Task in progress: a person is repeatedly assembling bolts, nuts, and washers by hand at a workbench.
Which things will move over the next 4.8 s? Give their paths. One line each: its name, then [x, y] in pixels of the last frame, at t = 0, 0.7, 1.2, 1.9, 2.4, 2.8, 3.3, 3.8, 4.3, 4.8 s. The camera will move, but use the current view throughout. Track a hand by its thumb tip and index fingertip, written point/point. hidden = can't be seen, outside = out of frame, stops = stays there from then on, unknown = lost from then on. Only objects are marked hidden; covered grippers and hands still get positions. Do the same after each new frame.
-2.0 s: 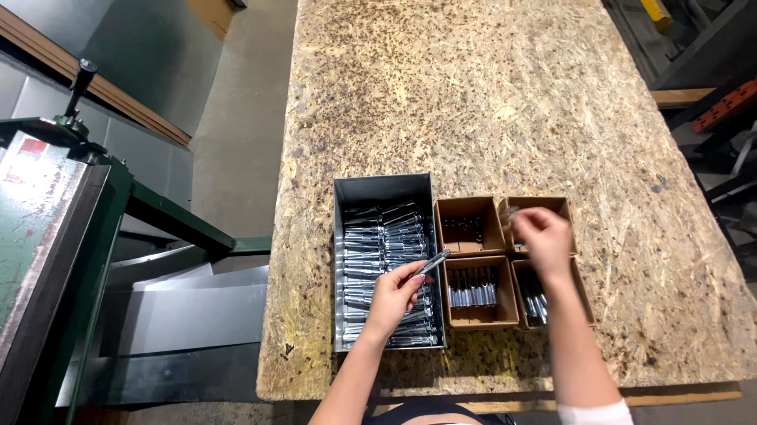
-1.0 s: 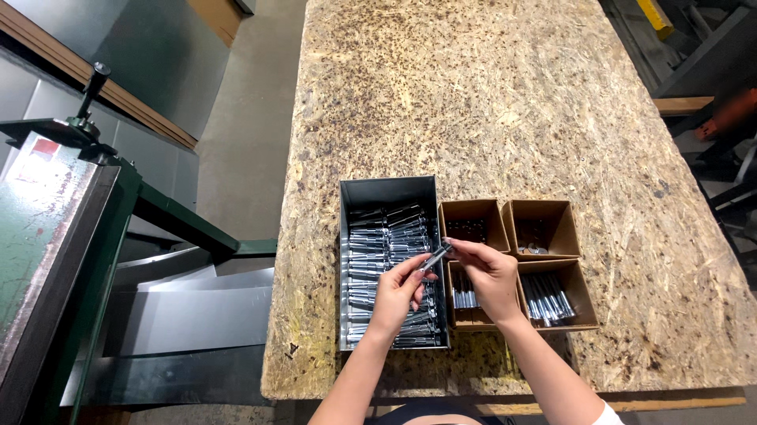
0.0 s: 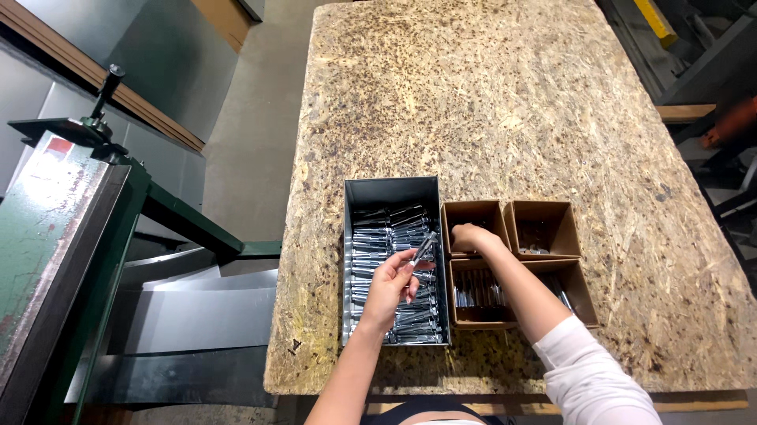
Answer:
steel bolt with sleeve: [422, 250] [424, 253] [429, 249] [430, 258] [432, 258] [435, 257] [439, 254] [446, 250] [438, 247] [433, 248]
small steel nut: hidden hidden [445, 236] [448, 244] [453, 244] [457, 244] [461, 240] [463, 235] [454, 231] [451, 233]
left hand: [411, 264]/[419, 251] [411, 267]/[419, 254] [412, 263]/[423, 249] [415, 265]/[427, 257] [417, 263]/[433, 259] [416, 259]/[433, 258] [420, 258]/[435, 255] [433, 260]/[449, 252] [421, 254]/[439, 250] [414, 255]/[431, 250]
right hand: [450, 255]/[456, 248] [451, 228]/[456, 227] [449, 242]/[444, 229] [451, 245]/[446, 240] [454, 247]/[451, 239] [457, 247]/[453, 241] [460, 239]/[457, 237] [462, 215]/[478, 243] [460, 230]/[457, 228] [460, 235]/[452, 227]

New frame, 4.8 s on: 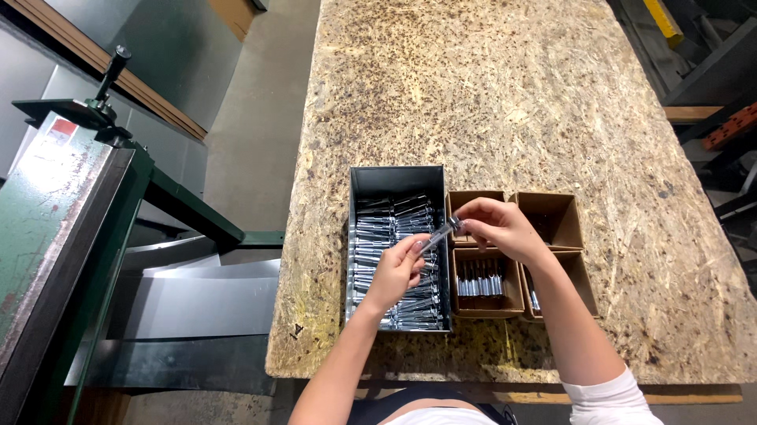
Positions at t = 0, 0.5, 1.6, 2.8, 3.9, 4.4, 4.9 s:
steel bolt with sleeve: [436, 237] [435, 240] [438, 240] [435, 249] [412, 259] [373, 225] hidden
small steel nut: [455, 223] [453, 226] [456, 225] [455, 239] hidden hidden hidden
left hand: [417, 245]/[435, 240] [415, 246]/[433, 242] [420, 245]/[437, 243] [416, 247]/[432, 252] [407, 271]/[410, 262] [378, 236]/[384, 235] [379, 240]/[380, 234]
right hand: [464, 225]/[457, 217] [456, 224]/[456, 223] [457, 219]/[456, 232] [454, 229]/[464, 248] [416, 252]/[428, 267] [454, 248]/[457, 258] [471, 251]/[471, 262]

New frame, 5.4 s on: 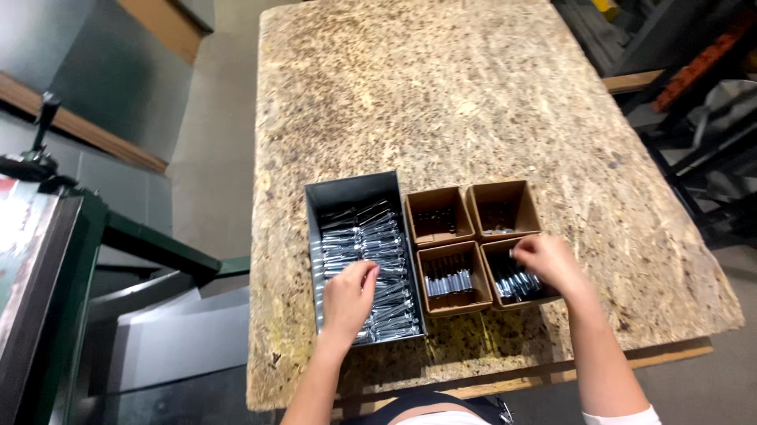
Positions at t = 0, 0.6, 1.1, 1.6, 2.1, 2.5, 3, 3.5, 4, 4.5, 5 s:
steel bolt: hidden hidden [548, 233] [516, 229] [468, 246] [453, 241] [435, 244] [415, 238] [405, 242] [382, 237] [387, 245]
steel sleeve tube: hidden hidden hidden [472, 264] [430, 247] [413, 234] [414, 229] hidden hidden hidden hidden
left hand: [377, 271]/[378, 270] [424, 278]/[425, 279] [458, 275]/[464, 271] [457, 268]/[465, 259] [434, 249]/[437, 243] [420, 231]/[420, 229] [417, 227]/[423, 227] [421, 242]/[431, 245] [405, 262]/[404, 244] [381, 257]/[385, 249] [381, 261]/[382, 248]
right hand: [513, 256]/[516, 260] [505, 272]/[518, 266] [553, 231]/[543, 221] [521, 248]/[520, 235] [483, 253]/[475, 243] [472, 249]/[464, 237] [455, 272]/[447, 231] [422, 267]/[429, 235] [483, 213]/[487, 205] [476, 235]/[482, 233] [484, 213]/[485, 215]

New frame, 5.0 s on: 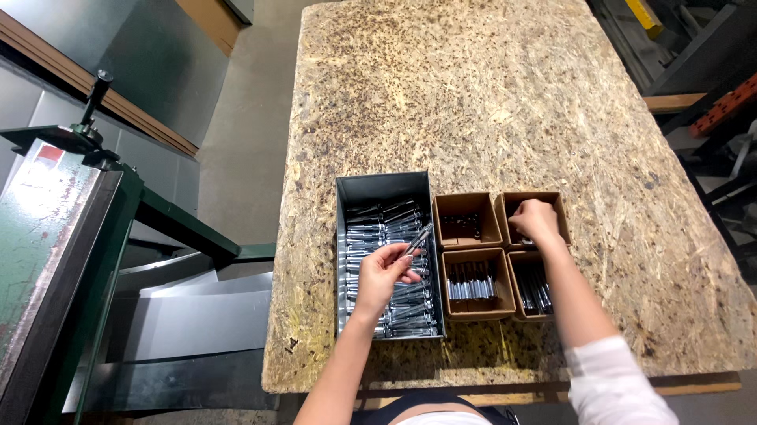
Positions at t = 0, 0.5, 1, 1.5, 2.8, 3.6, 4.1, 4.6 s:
steel bolt: [416, 242] [434, 244] [415, 236] [409, 243] [426, 248] [428, 243] [434, 247] [439, 245]
small steel washer: hidden [451, 231] [424, 225] [418, 233] hidden hidden hidden hidden
small steel nut: hidden hidden hidden hidden [442, 239] [446, 233] [452, 238] [460, 237]
left hand: [409, 258]/[410, 245] [422, 260]/[423, 242] [405, 255]/[406, 239] [399, 259]/[399, 242] [412, 264]/[416, 248] [411, 261]/[415, 243] [416, 262]/[422, 245] [421, 259]/[427, 245]
right hand: [513, 221]/[513, 224] [453, 236]/[451, 222] [452, 223]/[445, 200] [438, 244]/[440, 240] [444, 243]/[441, 230] [455, 230]/[446, 218] [454, 237]/[454, 240] [461, 228]/[461, 247]

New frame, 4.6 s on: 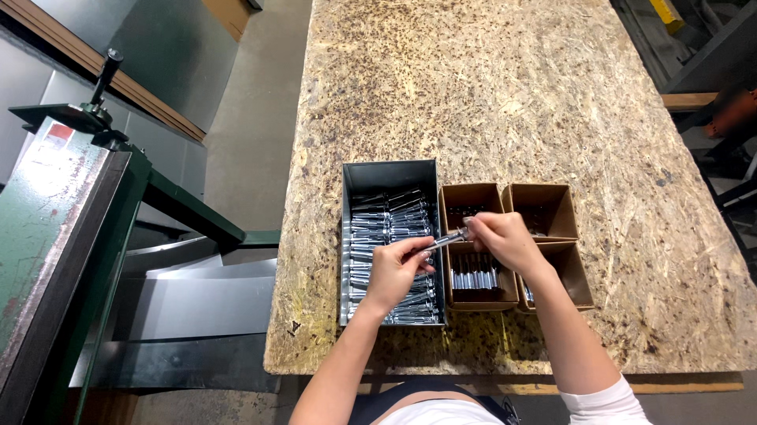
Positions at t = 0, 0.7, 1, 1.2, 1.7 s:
steel bolt: [446, 240] [443, 240] [441, 241] [439, 239] [424, 263]
left hand: [427, 253]/[434, 239] [425, 252]/[432, 239] [422, 253]/[430, 239] [420, 253]/[429, 239] [415, 270]/[417, 264]
right hand: [469, 223]/[468, 242] [461, 226]/[466, 246] [460, 229]/[460, 241] [459, 228]/[472, 253] [436, 251]/[443, 267]

